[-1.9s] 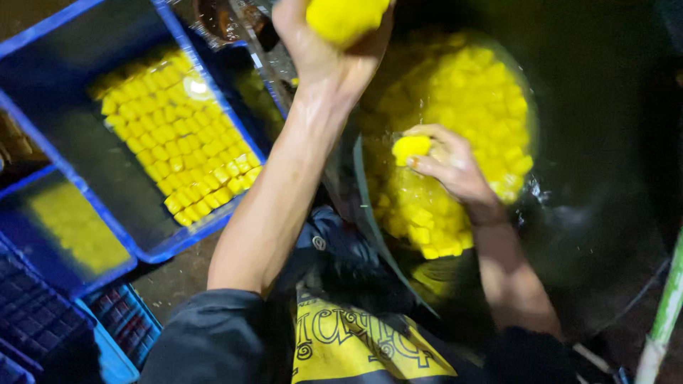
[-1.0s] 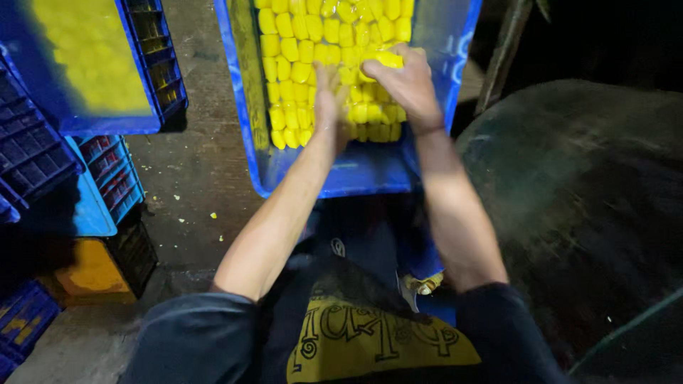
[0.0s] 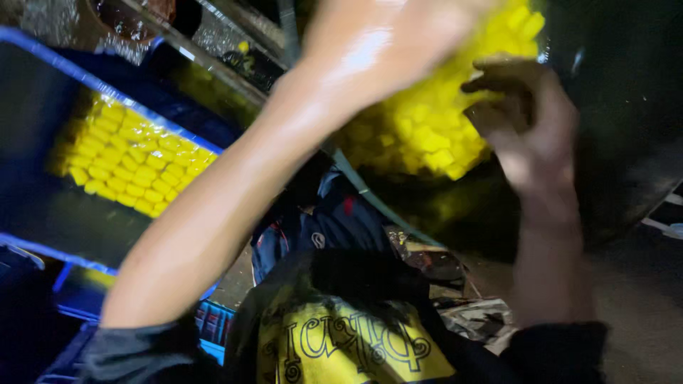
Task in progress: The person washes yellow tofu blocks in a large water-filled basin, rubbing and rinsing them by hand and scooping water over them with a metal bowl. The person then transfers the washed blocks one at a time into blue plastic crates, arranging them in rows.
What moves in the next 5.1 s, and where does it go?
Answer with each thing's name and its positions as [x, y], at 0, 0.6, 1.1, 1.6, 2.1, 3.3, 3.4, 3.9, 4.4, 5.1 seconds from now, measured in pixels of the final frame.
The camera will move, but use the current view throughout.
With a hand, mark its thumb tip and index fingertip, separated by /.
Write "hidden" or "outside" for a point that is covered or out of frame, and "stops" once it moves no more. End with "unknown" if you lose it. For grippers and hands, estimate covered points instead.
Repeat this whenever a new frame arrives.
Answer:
stack of yellow tofu blocks: hidden hidden hidden [418, 37] [435, 26] [210, 188] [227, 203] hidden hidden hidden
right hand: [451, 138]/[452, 97] [414, 146]/[412, 141] [427, 16]/[410, 1] [457, 32]/[450, 13] outside [218, 222]/[146, 177] [218, 234]/[164, 192] [141, 212]/[143, 193] [168, 183]/[171, 171] [458, 117]/[459, 112]

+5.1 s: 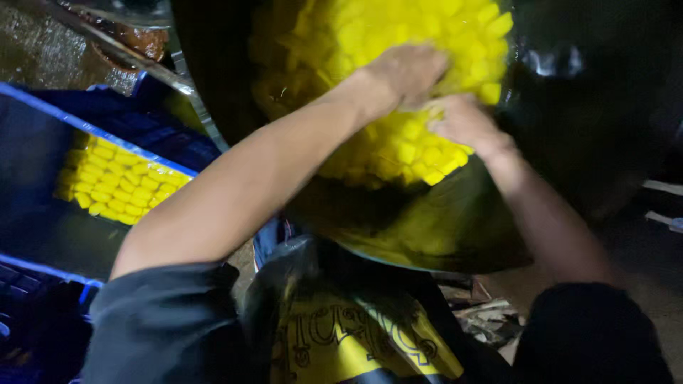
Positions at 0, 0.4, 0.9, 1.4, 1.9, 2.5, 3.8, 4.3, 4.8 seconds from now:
yellow tofu block: hidden hidden [392, 59] [77, 69] hidden hidden hidden hidden hidden
stack of yellow tofu blocks: hidden hidden hidden hidden [352, 44] [367, 30] outside [162, 104] [202, 216]
left hand: [421, 100]/[435, 79] [364, 156]/[363, 150] [348, 62]/[346, 61] [381, 42]/[382, 30] [352, 37]/[365, 21] [360, 5]/[369, 2] outside [102, 114]/[117, 94] [193, 214]/[206, 204]
right hand: [429, 121]/[431, 115] [397, 119]/[387, 113] [394, 53]/[382, 41] outside [377, 94]/[371, 81] [402, 38]/[402, 23] [247, 50]/[243, 29] [152, 117]/[137, 94] [123, 215]/[134, 204]

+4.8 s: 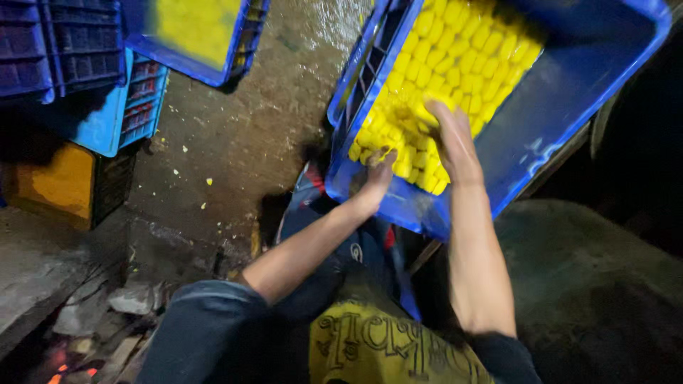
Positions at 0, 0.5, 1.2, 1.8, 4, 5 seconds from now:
yellow tofu block: hidden hidden hidden hidden [547, 334] [460, 125]
left hand: [397, 145]/[394, 141] [374, 158]/[369, 147] outside [484, 270]/[482, 265] unknown
right hand: [430, 100]/[429, 98] [392, 107]/[408, 87] outside [495, 304]/[492, 299] [544, 340]/[555, 321] [436, 116]/[471, 109]

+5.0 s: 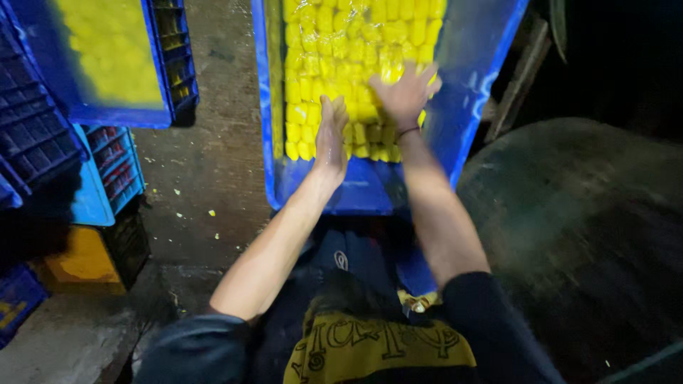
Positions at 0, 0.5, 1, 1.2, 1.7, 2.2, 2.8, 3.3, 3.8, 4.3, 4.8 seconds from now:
stack of yellow tofu blocks: hidden hidden hidden hidden hidden hidden [574, 220] [600, 239] [567, 215] [514, 176] hidden
yellow tofu block: hidden hidden hidden hidden hidden hidden hidden hidden hidden [536, 288] [393, 82]
left hand: [324, 94]/[344, 91] [384, 87]/[376, 76] [661, 329]/[682, 318] [514, 255]/[520, 250] [475, 233]/[470, 229] [535, 196]/[538, 179] [591, 213]/[595, 209] [632, 222]/[641, 225] unknown
right hand: [366, 75]/[403, 52] [414, 146]/[425, 120] [600, 322]/[608, 309] [489, 263]/[494, 258] [489, 260]/[494, 248] [590, 195]/[595, 203] [590, 245]/[594, 236] [638, 261]/[635, 244] [496, 251]/[502, 235] [526, 302]/[567, 282] [377, 101]/[381, 73]

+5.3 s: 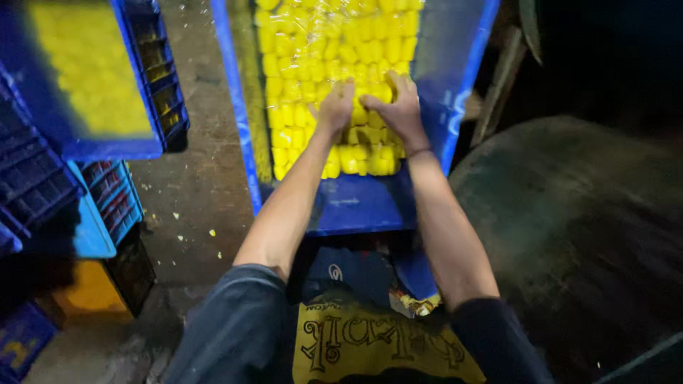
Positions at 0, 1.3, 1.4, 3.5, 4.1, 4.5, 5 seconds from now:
yellow tofu block: hidden hidden hidden [597, 287] [374, 187] [269, 69] hidden
left hand: [355, 74]/[354, 75] [432, 232]/[431, 226] [436, 233]/[435, 227] outside [339, 107]/[388, 103] [297, 120]/[279, 98] [301, 108]/[270, 77]
right hand: [355, 92]/[384, 58] [447, 258]/[450, 255] [456, 261]/[457, 259] [582, 299]/[589, 271] [359, 213]/[359, 151] [244, 72]/[266, 46] [343, 146]/[347, 111]

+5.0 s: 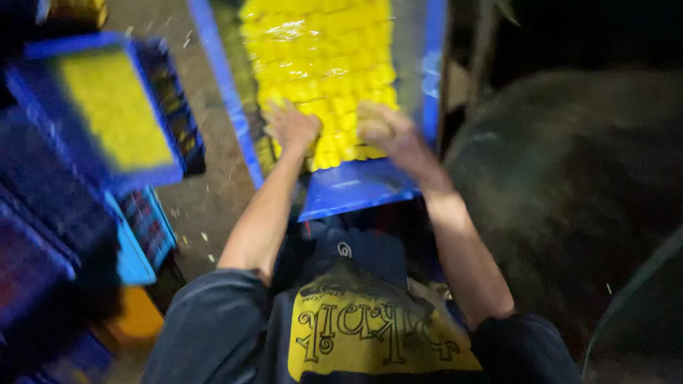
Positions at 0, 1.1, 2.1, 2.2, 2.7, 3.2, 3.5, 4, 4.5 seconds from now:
stack of yellow tofu blocks: hidden hidden [564, 185] [567, 183] [643, 143] [581, 143] [529, 143] hidden hidden
yellow tofu block: hidden hidden hidden hidden hidden [603, 176] [550, 227] [382, 92] [355, 65]
left hand: [315, 112]/[284, 89] [448, 214]/[446, 212] [564, 167]/[568, 166] [570, 166]/[573, 165] [664, 121]/[675, 120] unknown
right hand: [358, 131]/[357, 102] [496, 202]/[493, 203] [572, 195]/[579, 188] [572, 193]/[582, 188] [602, 143]/[588, 134] [605, 172]/[609, 151] [540, 241]/[577, 200] [374, 100]/[376, 80] [332, 61]/[354, 35]

